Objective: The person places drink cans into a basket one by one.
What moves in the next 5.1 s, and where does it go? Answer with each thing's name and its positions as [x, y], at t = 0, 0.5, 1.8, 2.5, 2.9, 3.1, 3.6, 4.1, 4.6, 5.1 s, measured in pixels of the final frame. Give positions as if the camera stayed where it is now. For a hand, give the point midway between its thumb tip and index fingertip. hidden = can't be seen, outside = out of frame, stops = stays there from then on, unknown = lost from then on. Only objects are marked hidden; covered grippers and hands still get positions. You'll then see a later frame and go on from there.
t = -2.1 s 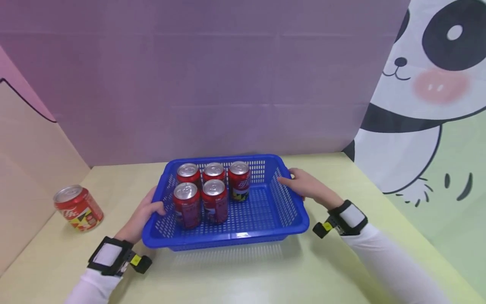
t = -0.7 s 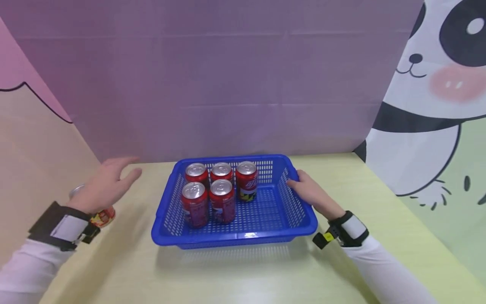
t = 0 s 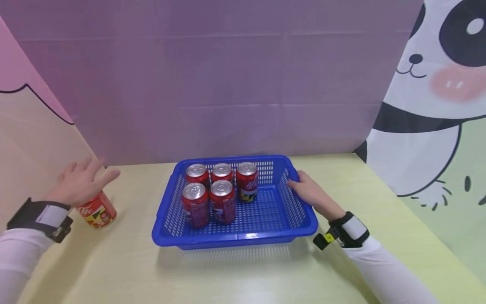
red cola can: [96, 209] [96, 209] [98, 212] [122, 179] [177, 154] [203, 154] [251, 181] [256, 198] [250, 202] [250, 202]
left hand: [111, 165] [113, 176] [112, 207] [137, 176] [188, 155] [214, 156] [265, 184] [266, 206] [255, 210] [259, 209]

